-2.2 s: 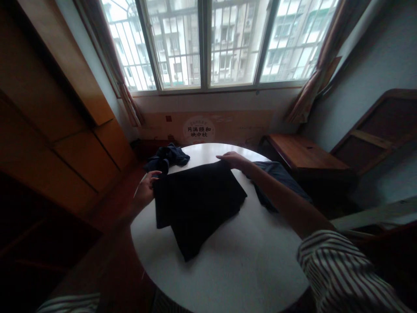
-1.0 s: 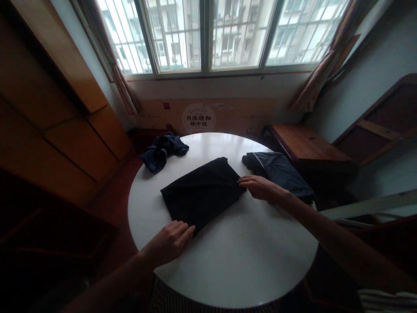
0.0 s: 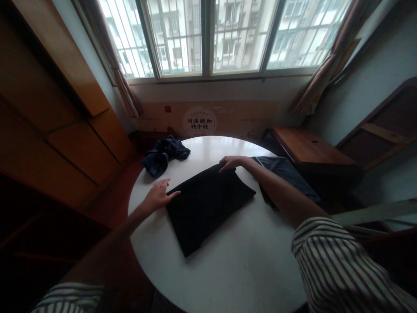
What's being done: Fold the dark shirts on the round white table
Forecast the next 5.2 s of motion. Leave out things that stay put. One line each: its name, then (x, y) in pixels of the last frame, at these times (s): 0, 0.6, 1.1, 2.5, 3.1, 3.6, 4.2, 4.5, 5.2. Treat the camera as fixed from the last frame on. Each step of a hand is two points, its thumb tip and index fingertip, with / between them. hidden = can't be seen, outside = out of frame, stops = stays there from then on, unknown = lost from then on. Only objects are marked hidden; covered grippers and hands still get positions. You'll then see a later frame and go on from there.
black garment: (207, 204) (215, 154) (214, 212) (212, 210) (213, 211) (214, 211) (217, 206) (216, 208) (217, 210)
left hand: (180, 192)/(176, 187) (173, 162)/(178, 158) (174, 219)/(177, 215) (184, 175)/(183, 175) (183, 176)/(184, 176) (183, 175)/(184, 177) (237, 250)/(237, 228) (235, 249)/(238, 245) (266, 261)/(264, 246)
right hand: (218, 174)/(219, 169) (257, 161)/(250, 157) (260, 226)/(255, 223) (249, 209)/(249, 189) (253, 211)/(253, 201) (260, 226)/(257, 207) (240, 184)/(240, 184) (243, 179)/(242, 180) (236, 182)/(235, 182)

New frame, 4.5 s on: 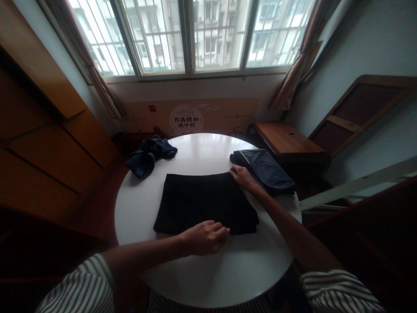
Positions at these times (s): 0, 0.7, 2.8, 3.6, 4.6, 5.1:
black garment: (205, 202) (206, 203) (229, 199) (232, 205) (237, 189) (215, 194)
left hand: (224, 237)/(227, 233) (252, 243)/(250, 231) (254, 200)/(243, 182) (235, 237)/(247, 224) (222, 177)/(224, 170) (209, 177)/(200, 168)
right hand: (229, 172)/(228, 173) (222, 176)/(222, 175) (236, 177)/(230, 180) (225, 187)/(222, 175) unknown

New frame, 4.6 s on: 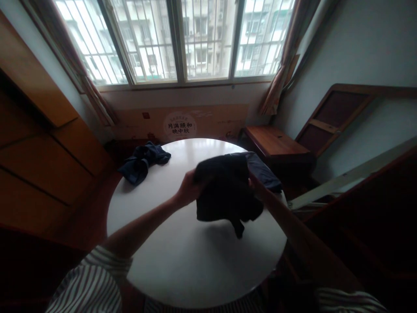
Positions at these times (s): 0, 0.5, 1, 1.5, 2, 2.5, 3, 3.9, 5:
black garment: (226, 190) (208, 197) (207, 193) (208, 195) (208, 194) (208, 194) (207, 199) (207, 199) (255, 173)
left hand: (212, 179)/(214, 173) (201, 181)/(193, 172) (215, 217)/(213, 203) (214, 218)/(204, 214) (212, 220)/(208, 213) (203, 218)/(203, 213) (196, 195)/(187, 185) (197, 196)/(192, 180) (256, 180)/(239, 166)

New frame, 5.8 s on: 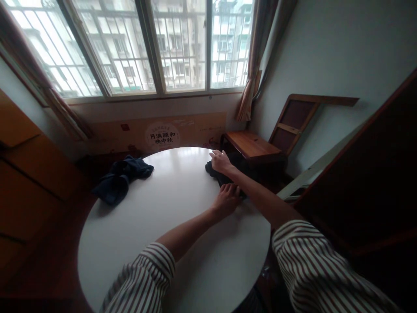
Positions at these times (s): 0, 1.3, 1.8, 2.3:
black garment: (240, 177) (236, 174) stops
left hand: (241, 198)/(240, 188) (239, 192)/(238, 191) (238, 190)/(239, 188) (242, 194)/(239, 193)
right hand: (214, 159)/(211, 157) (254, 171)/(257, 174) (243, 189)/(237, 182) (247, 187)/(240, 186)

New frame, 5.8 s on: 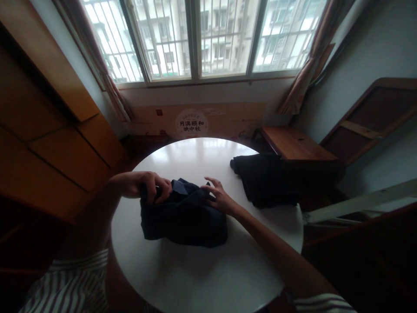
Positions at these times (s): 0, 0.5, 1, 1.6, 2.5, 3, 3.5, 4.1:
navy collared shirt: (184, 214) (184, 194) (177, 216) (192, 221) (187, 176) (185, 184) (183, 188) (185, 200)
left hand: (157, 202)/(146, 207) (142, 166)/(148, 166) (173, 182)/(165, 175) (196, 200)/(202, 187) (162, 140)/(161, 134) (178, 188)/(174, 185) (162, 181)/(166, 186) (140, 203)/(136, 206)
right hand: (204, 200)/(200, 189) (209, 206)/(207, 204) (198, 243)/(186, 234) (226, 180)/(224, 171) unknown

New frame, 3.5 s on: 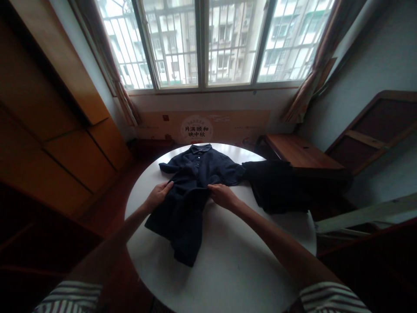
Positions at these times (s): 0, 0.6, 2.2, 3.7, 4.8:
navy collared shirt: (192, 191) (194, 203) (204, 210) (201, 199) (201, 199)
left hand: (174, 183)/(176, 189) (151, 204)/(146, 208) (207, 153)/(205, 148) (199, 171)/(197, 168) (184, 219)/(183, 222)
right hand: (208, 197)/(207, 189) (252, 216)/(239, 212) (220, 198)/(217, 199) (232, 226)/(226, 205) (230, 257)/(233, 259)

